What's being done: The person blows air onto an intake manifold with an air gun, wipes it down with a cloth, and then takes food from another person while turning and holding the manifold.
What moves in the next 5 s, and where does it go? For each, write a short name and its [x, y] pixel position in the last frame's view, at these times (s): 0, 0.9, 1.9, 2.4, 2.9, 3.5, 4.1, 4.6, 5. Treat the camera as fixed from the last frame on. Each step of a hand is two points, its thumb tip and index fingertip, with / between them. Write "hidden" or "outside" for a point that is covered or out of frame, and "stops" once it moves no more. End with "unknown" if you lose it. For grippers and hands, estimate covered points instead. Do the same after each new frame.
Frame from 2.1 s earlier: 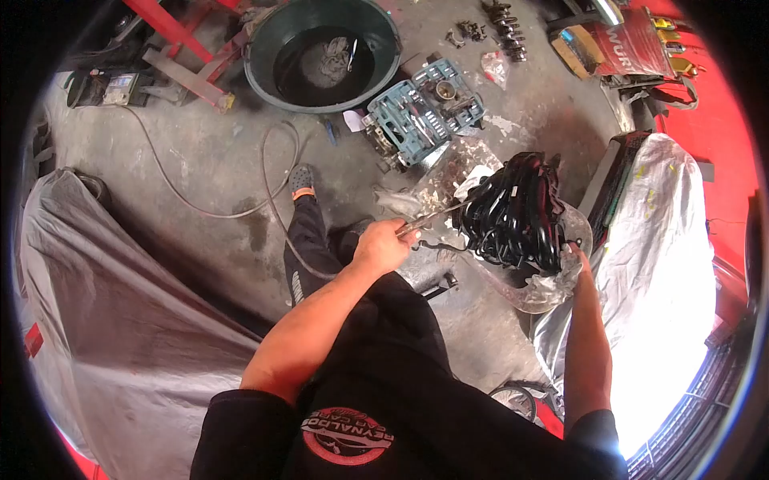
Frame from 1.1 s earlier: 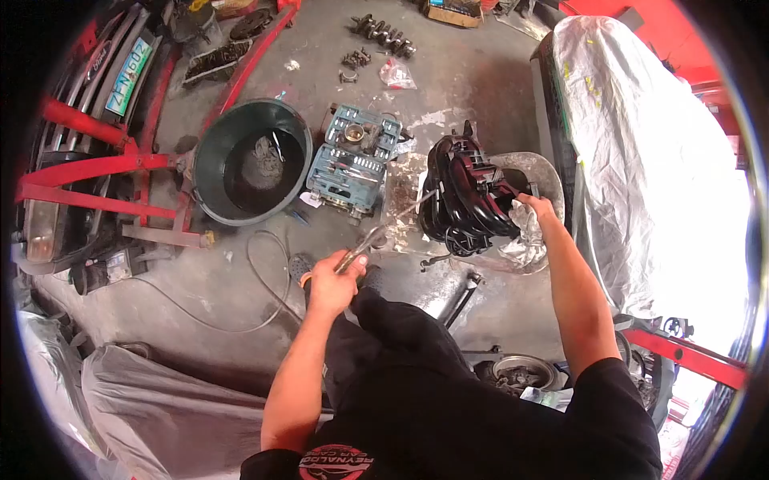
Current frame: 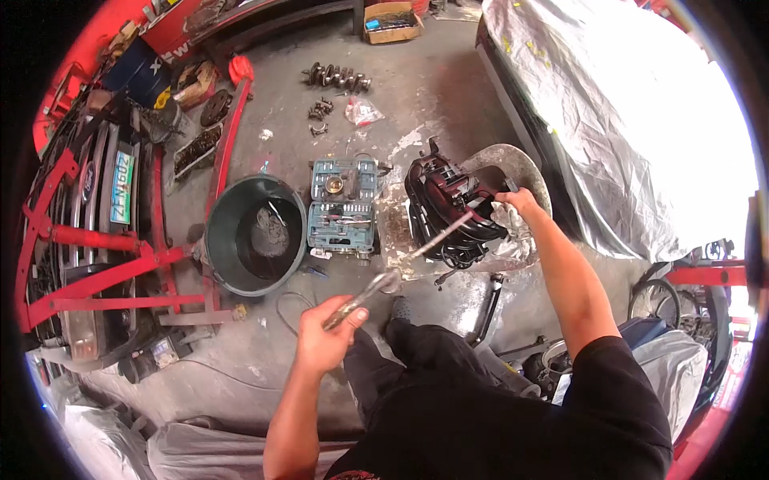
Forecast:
metal air blow gun with hose: [375, 288] [430, 212] [376, 205] [375, 215] stops
black plastic intake manifold: [452, 210] [458, 222] [460, 228] [466, 237] [466, 236] [464, 222] [471, 233] [479, 239] [481, 231]
stained white wiping cloth: [514, 238] [514, 238] [514, 238] [514, 238] [531, 261] [444, 246] [423, 217] [445, 196] [421, 197]
left hand: [364, 310]/[360, 309] [441, 219]/[415, 222] [387, 196]/[390, 203] [374, 231]/[361, 226] [519, 264]/[526, 244] [406, 213]/[395, 202] [426, 202]/[421, 190] [465, 219]/[471, 208] [449, 212]/[446, 208]
right hand: [496, 198]/[510, 201] [498, 218]/[518, 204] [507, 237]/[516, 227] [513, 247]/[522, 241] [523, 250]/[522, 248] [512, 235]/[522, 230] [506, 229]/[522, 228] [511, 232]/[525, 234] [513, 231]/[525, 235]

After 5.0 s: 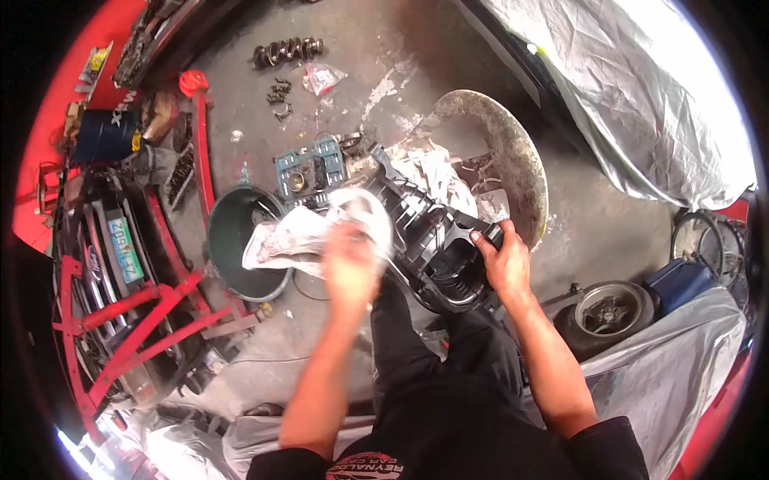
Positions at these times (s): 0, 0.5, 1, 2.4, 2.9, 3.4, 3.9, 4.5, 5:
black plastic intake manifold: [430, 240] [439, 247] [434, 248] [441, 241] [460, 253] [417, 231] [416, 245] [423, 223] [444, 213]
stained white wiping cloth: [324, 230] [407, 233] [429, 288] [365, 272] [423, 213] [470, 227] [476, 235] [490, 217] [462, 238]
left hand: [364, 241]/[361, 235] [416, 254]/[405, 252] [431, 295]/[427, 302] [276, 228]/[295, 206] [423, 177]/[413, 172] [468, 265]/[473, 242] [486, 276]/[482, 274] [487, 247]/[486, 243] [477, 280]/[478, 257]
right hand: [476, 234]/[499, 231] [481, 238]/[503, 230] [478, 237]/[500, 225] [487, 234]/[505, 222] [487, 236]/[505, 226] [499, 233]/[508, 217] [490, 250]/[505, 223] [497, 232]/[514, 206] [516, 231]/[527, 207]

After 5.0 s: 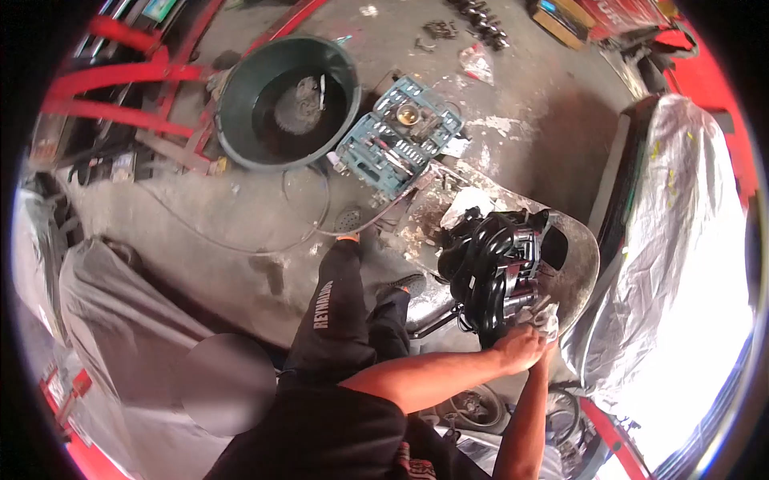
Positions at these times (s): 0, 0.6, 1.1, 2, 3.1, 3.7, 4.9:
black plastic intake manifold: [495, 270] [507, 272] [524, 302] [513, 281] [503, 240] [492, 271] [491, 262]
stained white wiping cloth: [538, 319] [562, 349] [544, 394] [537, 313] [560, 334] [552, 267] [461, 268]
left hand: [531, 351]/[538, 339] [573, 337]/[578, 323] [549, 278]/[547, 268] [549, 258]/[546, 250] [547, 228]/[560, 222] [545, 241]/[564, 235] [460, 269]/[470, 260]
right hand: [535, 329]/[547, 320] [551, 343]/[554, 334] [547, 398]/[545, 391] [542, 317]/[548, 306] [573, 355]/[585, 332] [568, 278]/[567, 252] [521, 264]/[533, 249]

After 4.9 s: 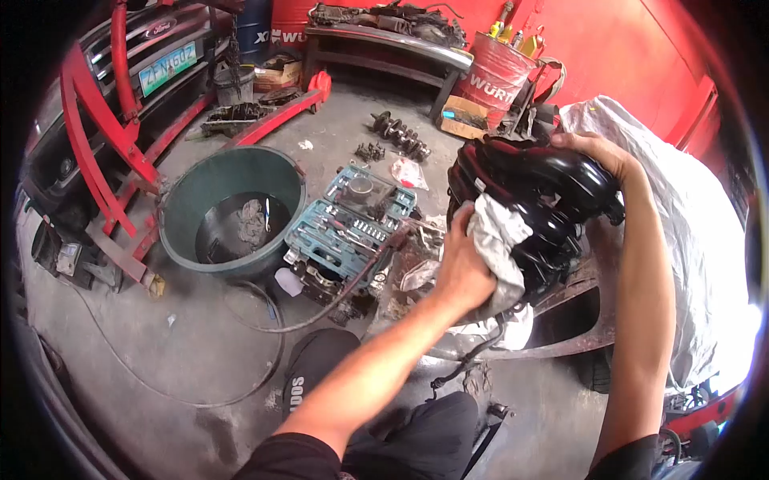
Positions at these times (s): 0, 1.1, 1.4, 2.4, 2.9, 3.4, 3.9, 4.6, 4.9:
black plastic intake manifold: [529, 210] [530, 219] [538, 225] [554, 222] [549, 225] [550, 236] [575, 226] [563, 242] [515, 241]
stained white wiping cloth: [499, 250] [455, 268] [471, 298] [456, 298] [490, 242] [468, 231] [565, 234] [519, 239] [607, 241]
left hand: [499, 255]/[505, 220] [467, 272]/[468, 254] [459, 318]/[469, 309] [480, 316]/[500, 296] [493, 256]/[495, 245] [458, 204]/[457, 191] [541, 272]/[560, 250] [521, 226]/[535, 212] [596, 224]/[603, 209]
right hand: [558, 137]/[556, 154] [568, 147]/[565, 150] [568, 150]/[565, 162] [578, 156]/[566, 159] [574, 156]/[573, 167] [581, 162]/[574, 163] [583, 167]/[579, 168] [588, 170]/[583, 182] [585, 172]/[583, 179]

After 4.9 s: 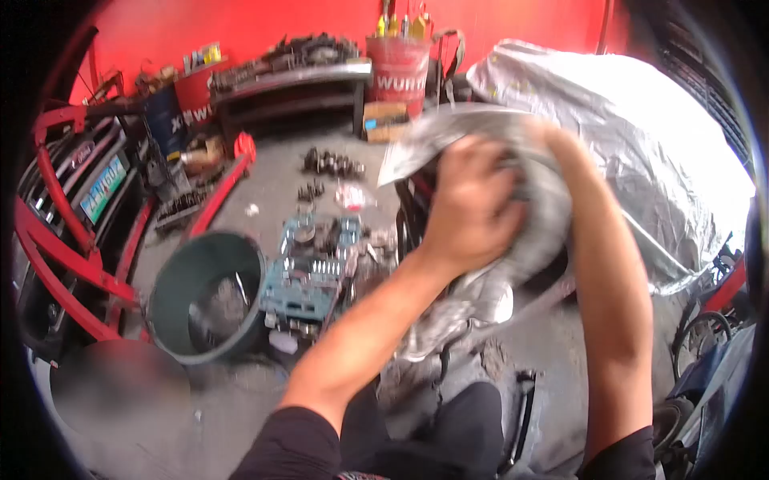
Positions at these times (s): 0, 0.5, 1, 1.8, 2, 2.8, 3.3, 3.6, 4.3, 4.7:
black plastic intake manifold: [439, 228] [482, 215] [456, 218] [480, 192] [479, 185] [493, 217] [496, 216] [491, 220] [491, 217] [483, 226]
stained white wiping cloth: [511, 192] [411, 205] [533, 233] [493, 244] [501, 228] [410, 272] [450, 240] [431, 261] [459, 247] [475, 258]
left hand: [491, 182]/[493, 163] [435, 136]/[430, 124] [532, 278]/[548, 249] [477, 242]/[491, 214] [485, 245]/[489, 229] [425, 242]/[424, 217] [431, 248]/[441, 216] [449, 238]/[454, 218] [444, 254]/[460, 218] [469, 234]/[470, 203]
right hand: [473, 132]/[484, 137] [472, 129]/[477, 136] [474, 127]/[477, 137] [468, 128]/[482, 143] [469, 130]/[481, 144] [480, 133]/[481, 137] [484, 131]/[482, 137] [486, 140]/[487, 141] [481, 135]/[495, 141] [471, 131]/[471, 143]

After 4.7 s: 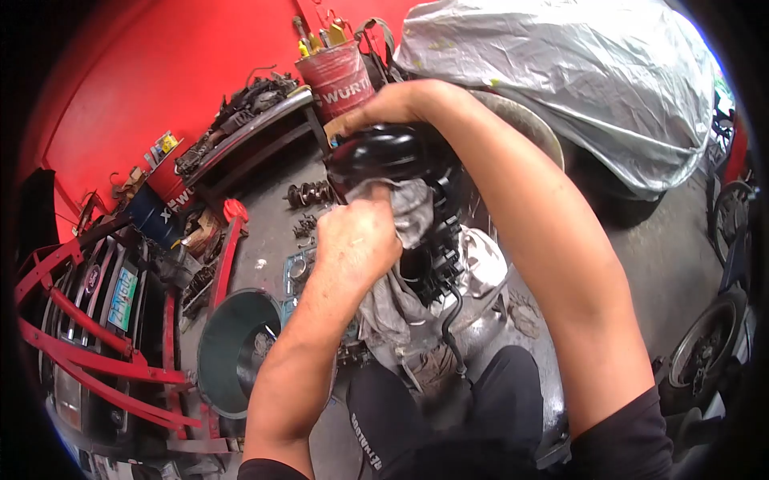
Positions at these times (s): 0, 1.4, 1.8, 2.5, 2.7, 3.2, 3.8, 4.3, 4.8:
black plastic intake manifold: [402, 210] [395, 206] [383, 205] [405, 194] [408, 195] [408, 190] [388, 195] stops
stained white wiping cloth: [399, 246] [428, 92] [589, 142] [495, 219] [496, 205] [506, 221] [490, 271] [467, 171] [484, 151]
left hand: [380, 228]/[373, 197] [354, 61]/[355, 95] [351, 74]/[364, 108] [388, 98]/[374, 131] [385, 100]/[363, 132] [386, 101]/[375, 128] [370, 98]/[372, 114] [371, 103]/[375, 120] [373, 101]/[375, 121]
right hand: [341, 134]/[358, 140] [457, 48]/[439, 38] [667, 142]/[646, 114] [459, 205]/[460, 184] [455, 182]/[458, 171] [461, 202]/[469, 188] [485, 260]/[492, 233] [424, 157]/[421, 158] [459, 153]/[457, 152]

